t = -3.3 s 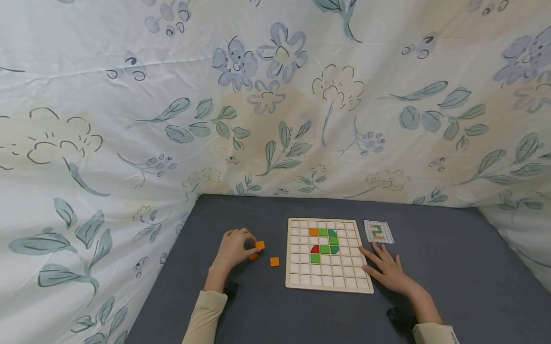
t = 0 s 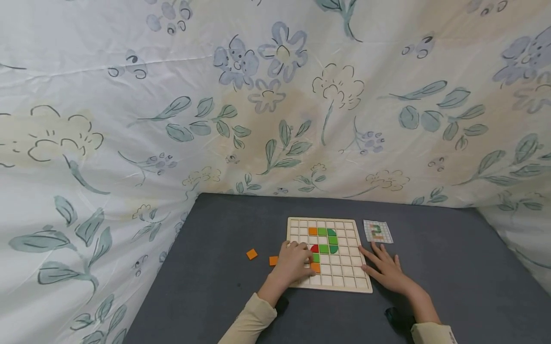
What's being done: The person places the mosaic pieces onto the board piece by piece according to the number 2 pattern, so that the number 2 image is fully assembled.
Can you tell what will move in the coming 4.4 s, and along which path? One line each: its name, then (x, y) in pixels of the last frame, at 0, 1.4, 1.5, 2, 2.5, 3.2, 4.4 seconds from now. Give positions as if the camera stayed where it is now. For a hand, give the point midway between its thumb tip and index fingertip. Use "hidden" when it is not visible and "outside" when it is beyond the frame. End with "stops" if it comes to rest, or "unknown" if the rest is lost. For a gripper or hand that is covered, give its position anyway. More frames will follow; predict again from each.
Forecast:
left hand: (317, 270) (294, 257) (291, 255) (275, 251) (265, 249) (256, 254) (257, 253)

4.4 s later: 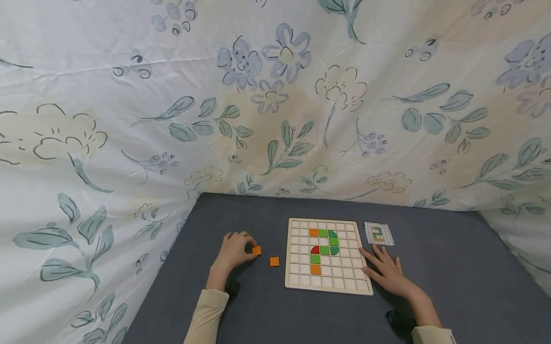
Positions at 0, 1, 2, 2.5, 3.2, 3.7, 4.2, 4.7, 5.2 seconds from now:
orange square mosaic tile: (257, 250) (273, 253) (291, 258) (302, 259) (318, 265) (324, 269) stops
left hand: (258, 254) (275, 255) (295, 262) (305, 262) (321, 268) (328, 271) stops

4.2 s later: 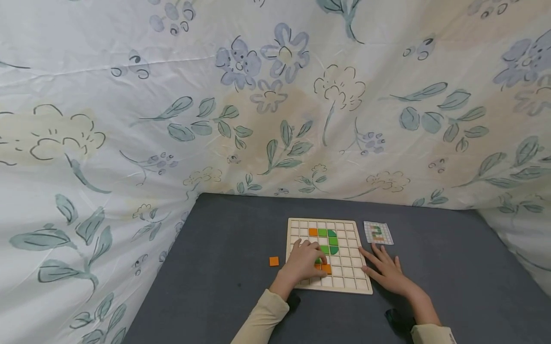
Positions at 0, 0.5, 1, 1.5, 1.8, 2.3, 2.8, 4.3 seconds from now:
left hand: (330, 272) (330, 272) (328, 272) (322, 268) (316, 265) (302, 260) (289, 258) (275, 263)

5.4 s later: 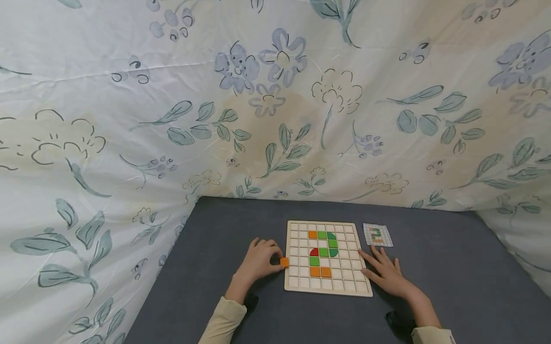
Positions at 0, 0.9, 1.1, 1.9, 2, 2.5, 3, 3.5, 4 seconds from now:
orange square mosaic tile: (284, 262) (305, 264) (310, 264) (325, 267) (327, 268) (334, 271) stops
left hand: (285, 265) (306, 267) (311, 267) (327, 270) (329, 271) (337, 274) (339, 275) (339, 276) (334, 272)

